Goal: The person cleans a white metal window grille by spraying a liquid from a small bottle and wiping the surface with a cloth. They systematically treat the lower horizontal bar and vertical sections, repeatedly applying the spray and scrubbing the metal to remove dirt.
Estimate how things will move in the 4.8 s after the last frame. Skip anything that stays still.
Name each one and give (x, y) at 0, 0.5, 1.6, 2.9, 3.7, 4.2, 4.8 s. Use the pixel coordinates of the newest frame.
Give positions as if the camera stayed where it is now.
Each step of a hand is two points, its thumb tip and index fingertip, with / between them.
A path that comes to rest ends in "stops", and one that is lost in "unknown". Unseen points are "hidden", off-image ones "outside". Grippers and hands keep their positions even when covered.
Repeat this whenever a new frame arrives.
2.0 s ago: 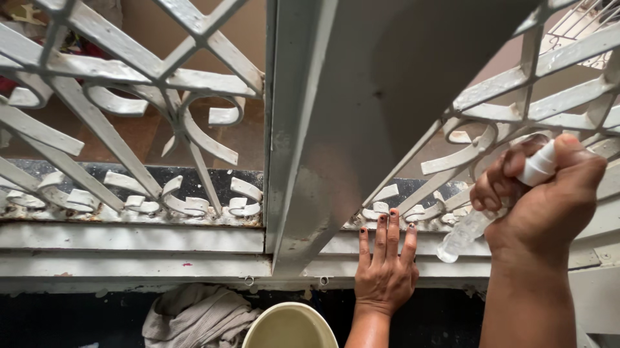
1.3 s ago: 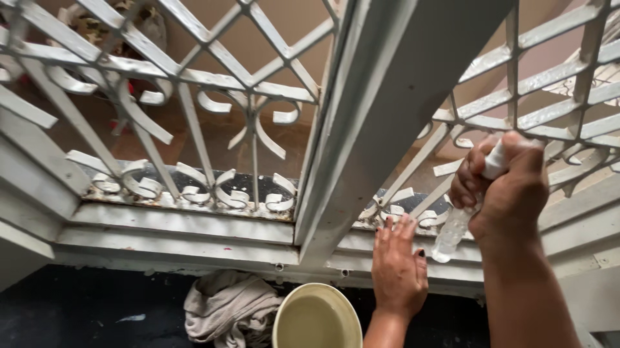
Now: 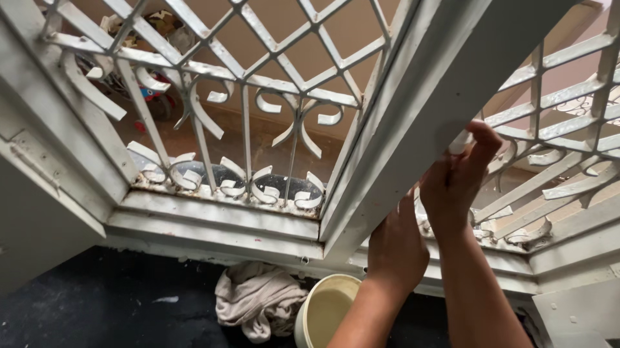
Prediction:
small clear spray bottle with white nozzle: (453, 157) (447, 160) (447, 167) (448, 242) (429, 256) (420, 256) (422, 260)
left hand: (411, 226)/(410, 177) (419, 231)/(403, 188) (420, 247)/(424, 197) (386, 291)/(396, 266) (381, 299)/(392, 284) (380, 291)/(382, 290) (385, 302)/(394, 284)
right hand: (445, 146)/(463, 131) (440, 141)/(466, 121) (438, 151)/(455, 125) (442, 224)/(443, 203) (432, 222)/(427, 208) (417, 227)/(419, 218) (417, 235)/(422, 222)

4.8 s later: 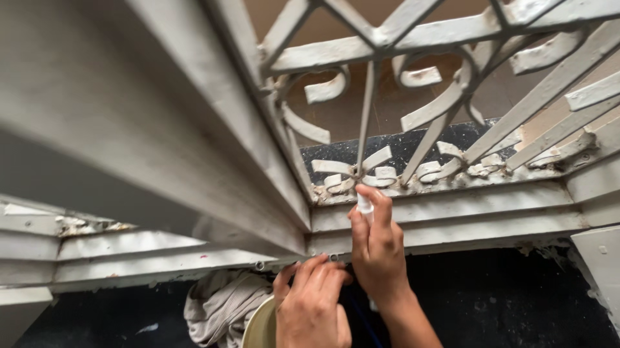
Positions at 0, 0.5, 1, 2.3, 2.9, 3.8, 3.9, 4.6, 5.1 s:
small clear spray bottle with white nozzle: (369, 244) (352, 242) (356, 267) (351, 231) (348, 238) (353, 252) (353, 269) (349, 257) (343, 255)
left hand: (334, 304)/(344, 277) (330, 299)/(331, 281) (350, 302)/(324, 264) (351, 260)/(356, 259) (350, 264)/(355, 266) (327, 264)/(289, 234) (338, 255)/(302, 225) (338, 229)/(318, 215) (335, 226)/(304, 219)
right hand: (357, 211)/(363, 190) (343, 205)/(349, 187) (365, 228)/(363, 198) (356, 185)/(350, 222) (355, 182)/(346, 226) (367, 252)/(359, 224) (370, 273)/(349, 243) (362, 279)/(355, 238) (357, 278)/(343, 234)

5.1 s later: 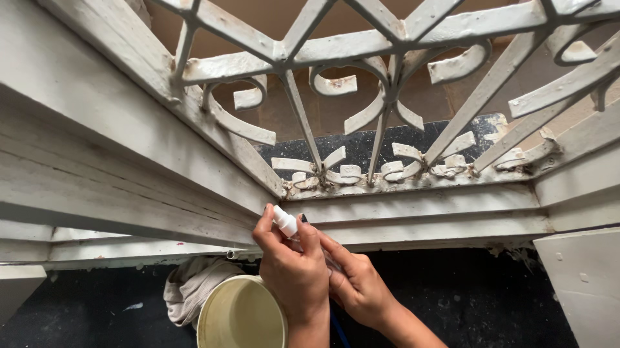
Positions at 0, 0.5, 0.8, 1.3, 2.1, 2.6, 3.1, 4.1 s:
small clear spray bottle with white nozzle: (310, 247) (313, 238) (331, 234) (337, 228) (366, 225) (358, 226) (357, 226) (401, 225)
left hand: (301, 219)/(273, 211) (306, 208)/(286, 197) (324, 210)/(301, 200) (321, 204)/(303, 199) (354, 197)/(337, 198) (340, 194)/(326, 200) (342, 197)/(326, 202) (387, 199)/(369, 193)
right hand: (325, 270)/(314, 228) (325, 261)/(315, 226) (345, 256)/(338, 218) (350, 250)/(338, 209) (381, 251)/(369, 207) (369, 247)/(356, 206) (374, 247)/(359, 204) (412, 249)/(401, 204)

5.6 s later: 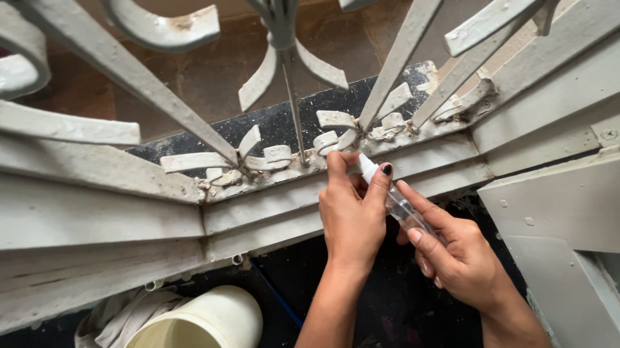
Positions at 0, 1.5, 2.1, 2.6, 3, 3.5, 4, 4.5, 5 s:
small clear spray bottle with white nozzle: (396, 201) (446, 185) (436, 210) (442, 215) (429, 196) (415, 200) (384, 208) (355, 214) (340, 206)
left hand: (388, 167)/(362, 161) (452, 149)/(430, 136) (404, 268)/(397, 214) (380, 276)/(387, 236) (373, 218)/(375, 185) (378, 219)/(367, 182) (364, 217)/(358, 182) (323, 233)/(304, 194) (325, 234)/(302, 194)
right hand: (413, 235)/(403, 189) (438, 202)/(453, 164) (444, 211)/(474, 162) (440, 180)/(457, 148) (425, 151)/(435, 127) (412, 163)/(420, 137) (384, 167)/(391, 147) (342, 172)/(347, 151) (323, 174)/(326, 146)

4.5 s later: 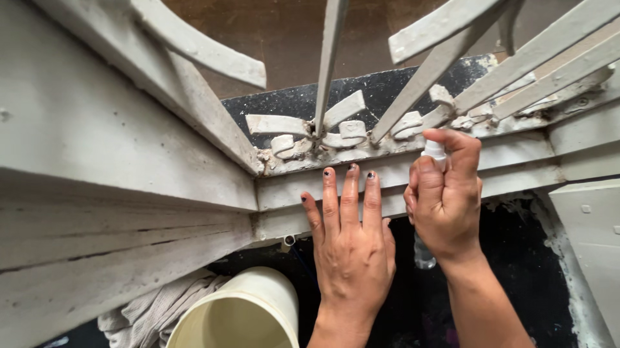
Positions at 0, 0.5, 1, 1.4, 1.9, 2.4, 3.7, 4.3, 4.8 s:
small clear spray bottle with white nozzle: (429, 200) (419, 190) (407, 186) (400, 177) (406, 174) (378, 178) (355, 193) (334, 197) (332, 190)
left hand: (384, 218)/(371, 175) (388, 219)/(370, 174) (386, 219)/(367, 173) (386, 220)/(368, 175) (382, 218)/(364, 173) (372, 221)/(350, 174) (354, 230)/(319, 189) (353, 238)/(316, 190) (355, 236)/(314, 195)
right hand: (420, 155)/(428, 132) (402, 154)/(414, 123) (388, 161)/(401, 134) (377, 158)/(389, 129) (390, 145)/(403, 118) (358, 154)/(367, 125) (342, 187)/(342, 145) (322, 191)/(315, 150) (319, 183)/(321, 141)

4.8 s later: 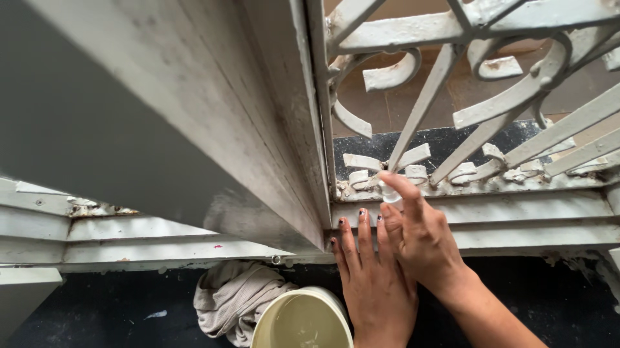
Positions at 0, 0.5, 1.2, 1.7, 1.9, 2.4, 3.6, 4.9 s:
small clear spray bottle with white nozzle: (395, 213) (382, 208) (500, 244) (553, 253) (549, 222) (540, 202) (538, 211) (538, 202)
left hand: (408, 257)/(377, 218) (404, 257)/(375, 215) (450, 250)/(430, 204) (485, 251)/(475, 202) (481, 245)/(473, 202) (474, 244)/(469, 199) (474, 247)/(472, 200) (534, 233)/(521, 232)
right hand: (384, 207)/(391, 175) (373, 202)/(376, 174) (499, 204)/(511, 190) (557, 210)/(573, 194) (542, 189)/(564, 173) (532, 171)/(546, 154) (530, 176)/(540, 159) (573, 139)/(541, 187)

